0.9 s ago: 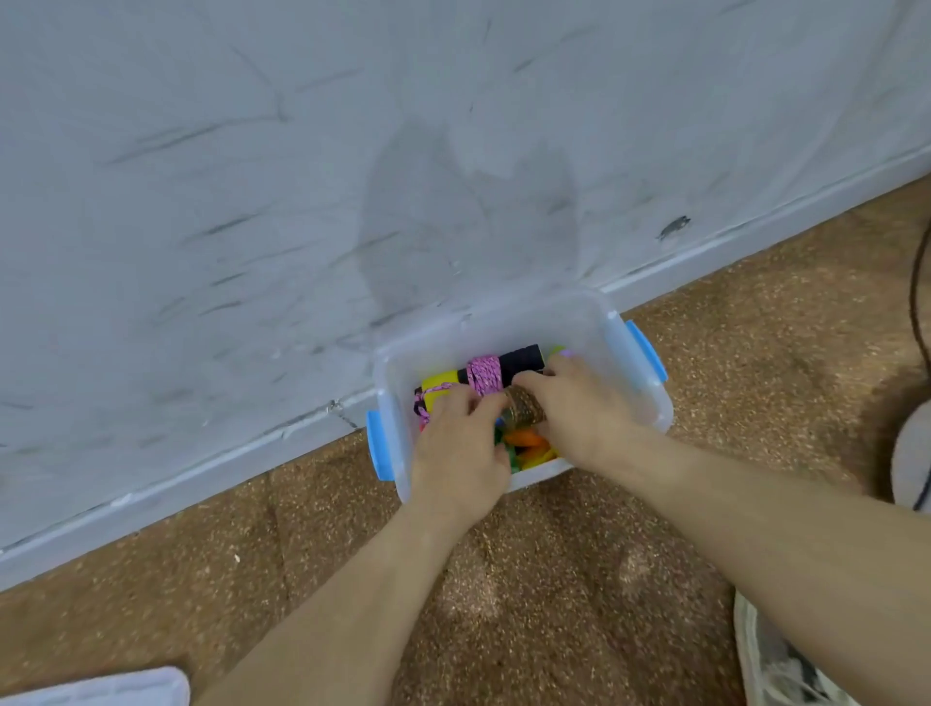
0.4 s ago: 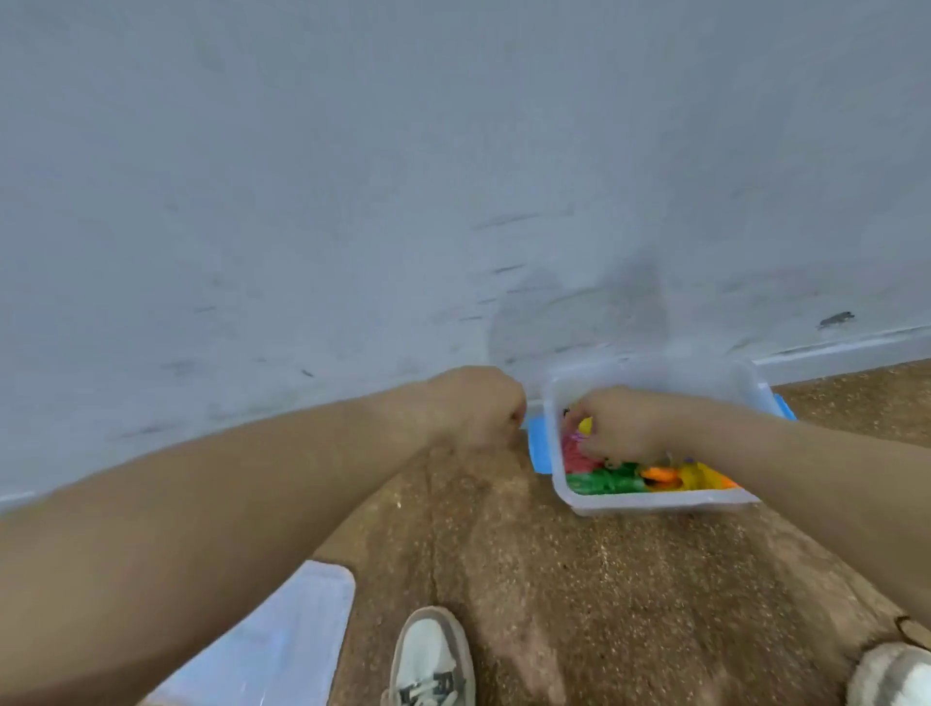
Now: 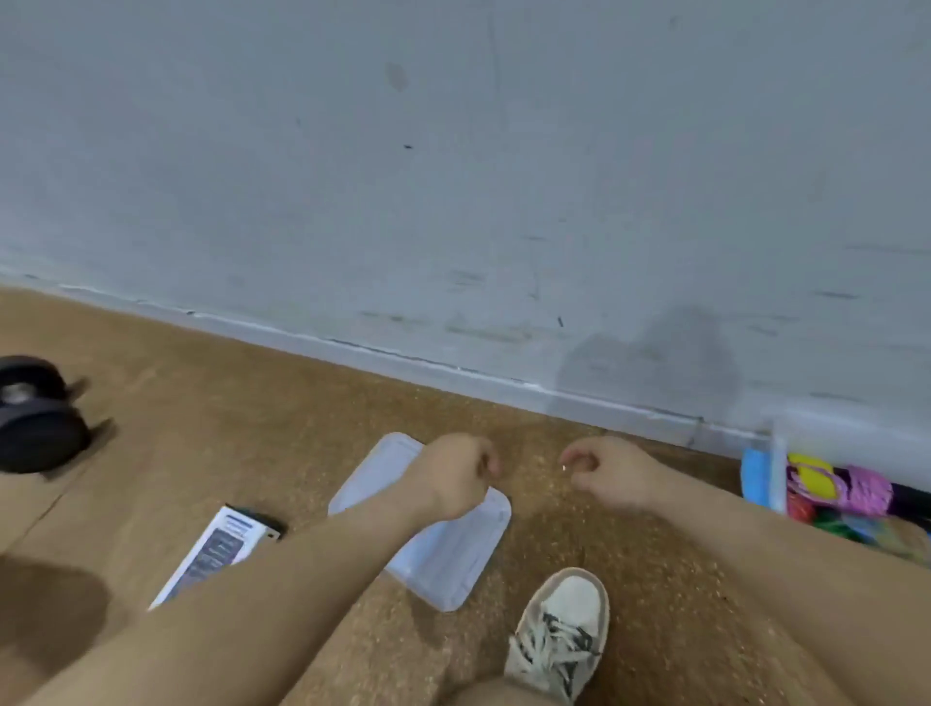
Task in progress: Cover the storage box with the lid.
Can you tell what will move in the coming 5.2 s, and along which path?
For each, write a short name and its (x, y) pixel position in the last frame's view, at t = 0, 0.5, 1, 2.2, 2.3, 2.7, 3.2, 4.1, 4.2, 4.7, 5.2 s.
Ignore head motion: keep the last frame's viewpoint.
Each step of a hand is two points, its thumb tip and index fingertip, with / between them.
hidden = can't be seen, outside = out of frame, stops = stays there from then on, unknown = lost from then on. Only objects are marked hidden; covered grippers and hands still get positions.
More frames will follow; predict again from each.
translucent lid with blue handle: (419, 524) (424, 514) (426, 456) (897, 559) (901, 562) (898, 558) (738, 554) (741, 532) stops
clear storage box with blue latches: (858, 488) (858, 488) (858, 488) (858, 488) (858, 488) (871, 524) (729, 525) (728, 532) stops
left hand: (478, 469)/(492, 473) (466, 604)/(457, 583) (473, 497)/(470, 495) (815, 427)/(782, 431) (808, 448)/(777, 454) (795, 487)/(791, 496) (640, 478)/(640, 496) (647, 476)/(640, 465) (647, 483)/(639, 468) (645, 498)/(596, 473) (637, 497)/(626, 499)
right hand: (573, 473)/(554, 462) (498, 533)/(489, 503) (489, 499)/(478, 475) outside outside outside outside/(922, 601) (923, 630)/(910, 627) (911, 635)/(915, 628) (897, 626)/outside (893, 617)/(902, 598)

